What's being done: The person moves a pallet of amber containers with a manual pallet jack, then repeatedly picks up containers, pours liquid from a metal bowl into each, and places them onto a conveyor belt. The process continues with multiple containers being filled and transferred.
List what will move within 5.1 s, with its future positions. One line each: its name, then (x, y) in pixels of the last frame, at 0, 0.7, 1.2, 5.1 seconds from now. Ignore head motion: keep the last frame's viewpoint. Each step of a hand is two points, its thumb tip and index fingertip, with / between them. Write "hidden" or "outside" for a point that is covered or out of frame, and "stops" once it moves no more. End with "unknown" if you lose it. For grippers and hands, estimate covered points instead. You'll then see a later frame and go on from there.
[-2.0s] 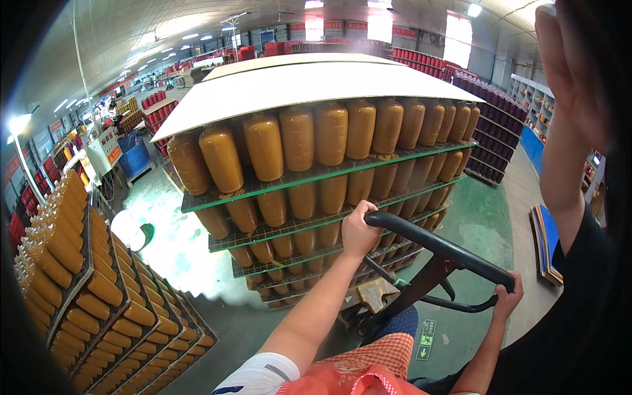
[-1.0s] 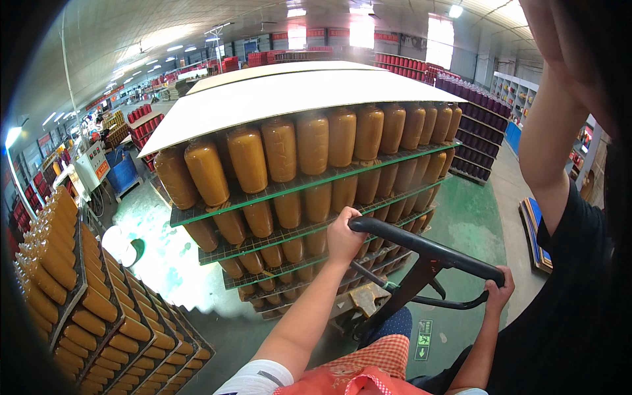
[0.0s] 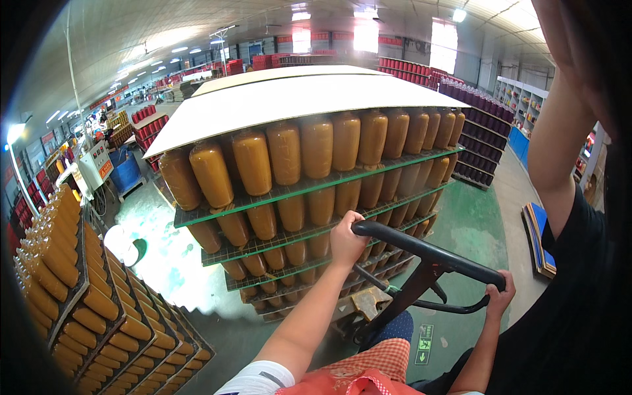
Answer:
manual pallet jack with black handle: (418, 283) (418, 283) (417, 285) (401, 283)
left hand: (369, 225)/(362, 222) (369, 225)/(362, 222) (368, 225)/(362, 222) (353, 218)/(348, 217)

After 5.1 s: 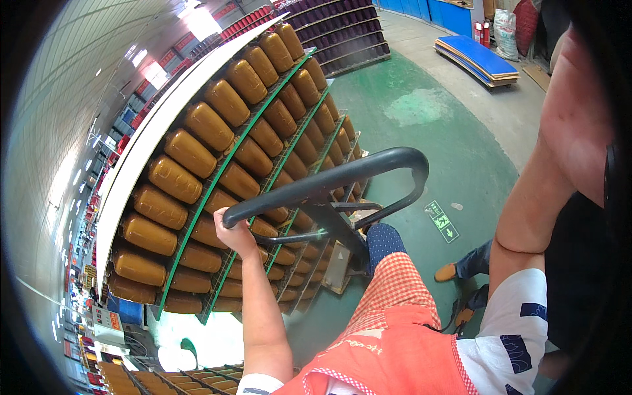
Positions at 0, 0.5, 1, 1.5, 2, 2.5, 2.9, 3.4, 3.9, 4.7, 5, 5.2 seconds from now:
manual pallet jack with black handle: (331, 219) (332, 219) (335, 218) (333, 224) (330, 221) (331, 225) (337, 225) (342, 231) (352, 221) hidden hidden hidden
left hand: (239, 207)/(233, 210) (234, 205)/(234, 207) (242, 203)/(236, 208) (240, 204)/(239, 211) (238, 206)/(235, 211) (249, 204)/(242, 204) (253, 196)/(246, 200) (256, 203)/(240, 203) (171, 335)/(157, 329) outside outside outside

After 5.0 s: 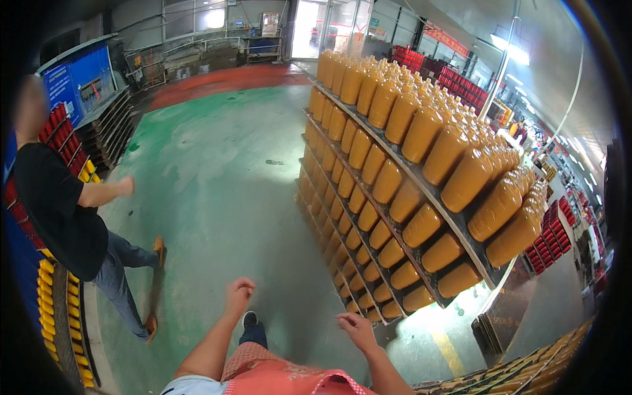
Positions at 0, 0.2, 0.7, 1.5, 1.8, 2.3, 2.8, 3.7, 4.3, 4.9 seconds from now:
amber bottle: hidden hidden hidden hidden hidden (408, 90) (405, 90) (424, 112) (445, 163) (459, 180)
amber bottle: hidden hidden hidden hidden hidden (385, 73) (385, 73) (385, 71) (432, 111) (446, 168)
left hand: (248, 289)/(253, 288) (232, 243)/(235, 248) (254, 196)/(258, 197) (235, 139)/(236, 141) (312, 94)/(314, 95) (331, 101)/(333, 103) (391, 68)/(398, 61) (423, 86)/(432, 85) (453, 138)/(454, 140) (464, 158)/(461, 164)
right hand: (341, 321)/(338, 317) (319, 286)/(317, 282) (282, 207)/(281, 206) (285, 125)/(286, 124) (312, 131)/(315, 131) (342, 109)/(346, 110) (383, 70)/(391, 63) (380, 64)/(389, 57) (432, 102)/(435, 109) (446, 169)/(450, 169)

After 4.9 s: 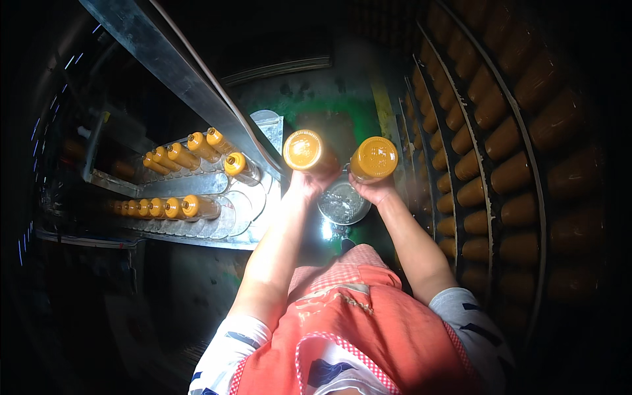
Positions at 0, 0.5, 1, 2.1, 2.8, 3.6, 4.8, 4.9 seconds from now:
amber bottle: (308, 153) (335, 146) (266, 190) (109, 244) (106, 271) hidden (77, 241) (79, 242)
amber bottle: (374, 160) (389, 159) (371, 165) (186, 230) (158, 280) (116, 163) hidden hidden
left hand: (303, 148)/(320, 146) (318, 138)/(337, 146) (248, 173)/(261, 182) (95, 218)/(100, 231) (107, 267)/(115, 259) (100, 252)/(105, 249) (85, 237)/(89, 259) (90, 241)/(95, 262)
right hand: (379, 156)/(360, 154) (386, 156)/(373, 152) (368, 161)/(353, 156) (190, 233)/(186, 201) (159, 261)/(163, 240) (117, 165)/(116, 160) (90, 333)/(89, 330) (101, 346)/(101, 344)

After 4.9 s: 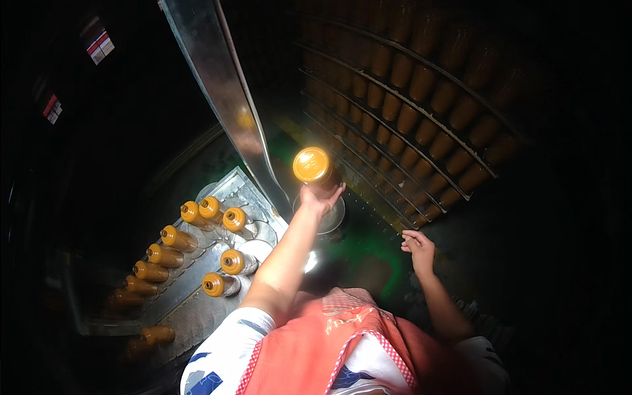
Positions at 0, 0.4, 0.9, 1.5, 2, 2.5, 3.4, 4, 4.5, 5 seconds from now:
amber bottle: (314, 169) (298, 243) (252, 256) (285, 191) (285, 191) (285, 191) hidden hidden hidden hidden
amber bottle: hidden hidden hidden hidden hidden hidden (452, 91) (348, 144) (319, 155) (347, 175)
amber bottle: hidden hidden hidden hidden hidden hidden (469, 100) (387, 147) (356, 149) (386, 170)
left hand: (310, 176)/(330, 174) (302, 213)/(315, 220) (249, 250)/(242, 239) (258, 218)/(251, 208) (184, 232)/(177, 229) (241, 197)/(242, 190) (458, 92)/(459, 80) (342, 137)/(348, 139) (320, 156)/(328, 156) (347, 165)/(349, 167)
right hand: (406, 238)/(403, 232) (409, 216)/(405, 212) (362, 209)/(357, 208) (389, 218)/(385, 215) (383, 218)/(379, 216) (400, 187)/(397, 182) (469, 99)/(471, 88) (398, 137)/(389, 138) (363, 146)/(353, 148) (382, 161)/(375, 161)

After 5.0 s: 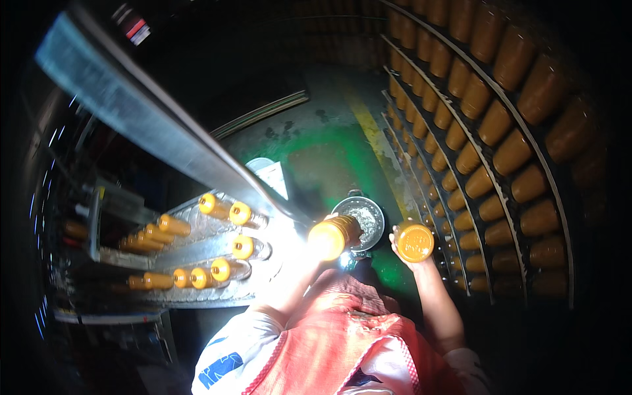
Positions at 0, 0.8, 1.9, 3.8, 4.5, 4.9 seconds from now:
amber bottle: (334, 237) (146, 236) (170, 220) hidden hidden hidden
amber bottle: (413, 242) (330, 280) (175, 222) hidden hidden hidden
amber bottle: hidden hidden hidden (581, 164) (427, 187) (401, 188)
amber bottle: hidden hidden hidden (599, 208) (492, 218) (462, 197)
left hand: (339, 222)/(348, 222) (138, 224)/(132, 218) (171, 218)/(167, 213) (591, 169)/(595, 153) (436, 181)/(443, 184) (411, 187)/(420, 188)
right hand: (417, 224)/(405, 221) (340, 251)/(330, 242) (177, 233)/(169, 225) (601, 198)/(608, 188) (503, 205)/(493, 205) (467, 192)/(458, 192)

